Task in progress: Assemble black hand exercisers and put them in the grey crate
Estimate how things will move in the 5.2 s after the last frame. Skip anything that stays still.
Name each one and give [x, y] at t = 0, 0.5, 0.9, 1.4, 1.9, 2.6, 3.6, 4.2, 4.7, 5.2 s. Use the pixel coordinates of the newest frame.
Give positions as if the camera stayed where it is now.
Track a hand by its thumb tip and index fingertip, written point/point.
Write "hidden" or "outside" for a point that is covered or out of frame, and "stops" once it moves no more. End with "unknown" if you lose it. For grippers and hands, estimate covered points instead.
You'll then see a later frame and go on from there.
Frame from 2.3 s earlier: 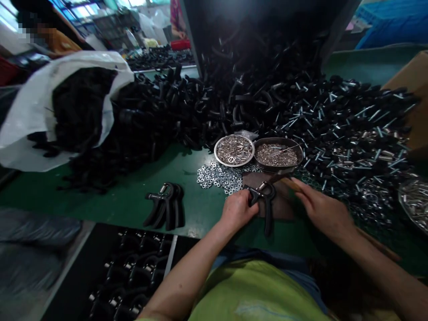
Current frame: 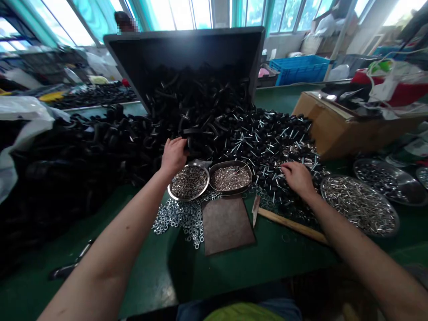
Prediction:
black exerciser handle: [185, 145] [144, 228] [152, 233] [190, 254] [203, 260] [219, 265] [229, 256] [211, 253] [210, 255] [204, 255]
metal coil spring: hidden [279, 164] [236, 214] [208, 248] [221, 235] [232, 244] [234, 245] [211, 223] [198, 228] [197, 228]
adjusting screw with black knob: hidden hidden hidden hidden hidden hidden hidden hidden [223, 238] [214, 241]
left hand: [189, 150]/[191, 146] [157, 227]/[155, 226] [151, 235]/[153, 233] [210, 249]/[209, 241] [215, 248]/[216, 247] [232, 265]/[228, 263] [234, 247]/[238, 259] [201, 226]/[220, 239] [205, 234]/[209, 238] [202, 237]/[207, 241]
right hand: [283, 168]/[281, 168] [276, 163]/[277, 162] [238, 213]/[237, 211] [213, 253]/[213, 250] [223, 235]/[221, 230] [262, 236]/[263, 234] [236, 251]/[232, 249] [287, 209]/[278, 204] [230, 242]/[221, 237] [213, 242]/[213, 243]

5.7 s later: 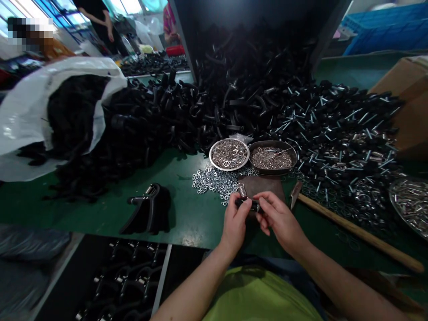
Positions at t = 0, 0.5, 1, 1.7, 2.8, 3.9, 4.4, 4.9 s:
wooden-handled hammer: [352, 229] [352, 229] [352, 229] [352, 229] [352, 229] [349, 226] [342, 215] [318, 233]
black exerciser handle: [245, 208] [254, 209] [256, 210] [255, 211] [241, 208] [257, 213] stops
metal coil spring: [243, 192] [259, 197] [261, 196] hidden [250, 185] [266, 199] [265, 198] [265, 194]
adjusting screw with black knob: [255, 207] [259, 215] [259, 215] hidden hidden [261, 217] stops
left hand: [249, 201]/[246, 200] [262, 220]/[251, 203] [262, 222]/[253, 201] [263, 220]/[254, 204] [237, 189]/[243, 189] [264, 223]/[262, 198] [264, 222]/[255, 204] [263, 222]/[254, 204]
right hand: [260, 200]/[254, 200] [236, 161]/[236, 163] [226, 149]/[225, 151] [258, 200]/[255, 201] [274, 170]/[271, 167] [303, 204]/[304, 200] [327, 207]/[314, 198] [295, 217]/[292, 218]

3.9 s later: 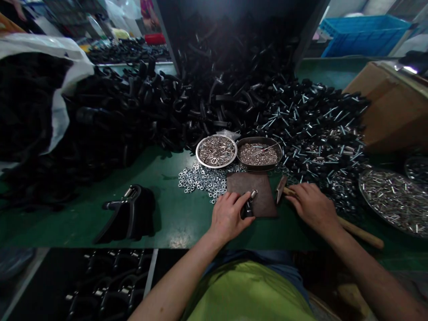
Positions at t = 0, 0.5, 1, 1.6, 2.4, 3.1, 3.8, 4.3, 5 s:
wooden-handled hammer: [328, 215] [322, 205] [301, 224] [335, 206] stops
black exerciser handle: [245, 209] [244, 206] [244, 206] [247, 199] [265, 212] [252, 224] stops
black hooked exerciser handle: hidden hidden hidden hidden hidden [228, 196] [233, 203] [234, 211] [235, 212]
metal coil spring: [253, 194] [253, 193] [253, 189] [253, 183] [260, 186] [249, 189] [248, 195] [250, 202] [251, 201]
adjusting screw with black knob: [249, 212] [249, 211] [249, 211] [257, 200] [261, 204] [265, 209] [259, 210] hidden hidden
left hand: [252, 218]/[250, 194] [252, 217]/[243, 200] [252, 217]/[242, 200] [259, 208]/[243, 196] [139, 144]/[137, 144] [262, 219]/[248, 209] [257, 219]/[238, 187] [252, 227]/[236, 190] [255, 227]/[236, 194]
right hand: [288, 197]/[289, 193] [309, 199]/[297, 190] [281, 210]/[278, 211] [267, 203]/[264, 185] [259, 194]/[257, 192] [254, 201]/[249, 202] [261, 200]/[255, 200] [242, 205]/[240, 211] [246, 204]/[250, 211]

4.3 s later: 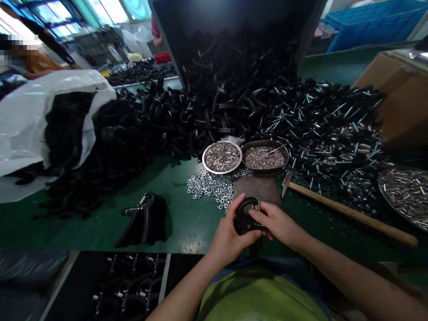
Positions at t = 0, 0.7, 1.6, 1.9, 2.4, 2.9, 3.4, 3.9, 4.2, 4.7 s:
black exerciser handle: [261, 232] [261, 232] [258, 219] [258, 219] [258, 219] [258, 219] [260, 222] [259, 221] [251, 223] [253, 216]
black hooked exerciser handle: [241, 217] [242, 218] [240, 211] [240, 211] [240, 211] [240, 211] [243, 207] [241, 203] stops
metal coil spring: [257, 208] [258, 206] [253, 194] stops
left hand: [259, 233]/[242, 196] [263, 233]/[242, 200] [214, 163]/[214, 161] [215, 159]/[215, 160] [215, 169]/[214, 165] [244, 200]/[242, 203] [249, 197]/[247, 201] [250, 206]/[243, 194] [241, 209]/[241, 203] [257, 225]/[251, 203]
right hand: [248, 211]/[247, 217] [252, 210]/[257, 216] [230, 160]/[231, 163] [225, 160]/[225, 160] [231, 155]/[226, 151] [254, 184]/[253, 186] [256, 191]/[252, 188] [266, 210]/[266, 203] [260, 212]/[264, 213] [308, 198]/[313, 194]

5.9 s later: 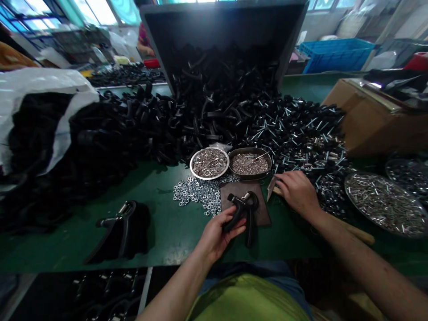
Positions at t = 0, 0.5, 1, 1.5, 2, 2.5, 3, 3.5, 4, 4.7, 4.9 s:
wooden-handled hammer: [321, 214] [321, 214] [321, 214] [321, 214] [321, 214] [321, 214] [320, 210] [288, 199] [294, 199] [291, 221] [284, 212]
left hand: [231, 217]/[239, 207] [232, 201]/[235, 195] [242, 165]/[241, 163] [243, 166]/[244, 162] [246, 161]/[243, 163] [243, 207]/[240, 206] [246, 206]/[242, 205] [245, 206]/[242, 206] [244, 208]/[237, 200] [234, 216]/[229, 214] [235, 215]/[230, 213]
right hand: [279, 182]/[276, 177] [258, 164]/[260, 166] [254, 181]/[253, 182] [249, 192]/[249, 193] [249, 191]/[248, 194] [262, 192]/[260, 187] [288, 197]/[288, 192] [277, 194]/[268, 180] [292, 193]/[282, 179] [270, 214]/[260, 203] [271, 203]/[263, 191]

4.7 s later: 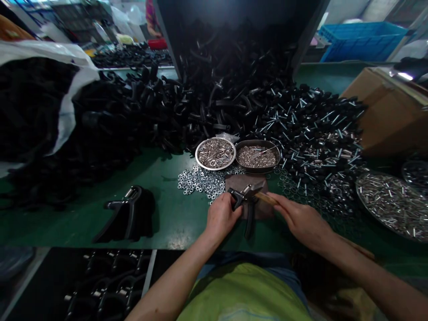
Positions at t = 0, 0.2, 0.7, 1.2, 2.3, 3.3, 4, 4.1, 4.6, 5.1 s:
wooden-handled hammer: [304, 218] [297, 208] [305, 204] [315, 202] [322, 208] stops
black exerciser handle: [236, 202] [236, 202] [119, 206] [107, 217] stops
black hooked exerciser handle: [251, 211] [251, 209] [138, 206] [119, 214] stops
metal coil spring: [247, 189] [247, 189] [136, 178] hidden hidden hidden hidden hidden hidden hidden
adjusting screw with black knob: [233, 192] [233, 191] [115, 192] [99, 204] stops
black exerciser handle: hidden hidden hidden hidden [165, 196] [191, 197] [227, 212] [233, 215] [240, 217] [250, 228]
metal coil spring: hidden hidden hidden hidden hidden [290, 173] [249, 205] [250, 205] [252, 207] [260, 209]
left hand: [238, 207]/[234, 205] [239, 206]/[234, 204] [129, 199]/[122, 204] [179, 156]/[179, 154] [172, 198]/[163, 191] [207, 197]/[204, 191] [246, 211]/[244, 207] [246, 211]/[244, 208] [260, 218]/[254, 215] [266, 229]/[258, 228]
right hand: [277, 208]/[267, 196] [279, 197]/[270, 185] [294, 201]/[293, 186] [292, 197]/[292, 188] [306, 167]/[308, 170] [291, 171]/[291, 172] [251, 203]/[249, 200] [250, 204]/[249, 199] [251, 211]/[244, 208] [273, 207]/[271, 202]

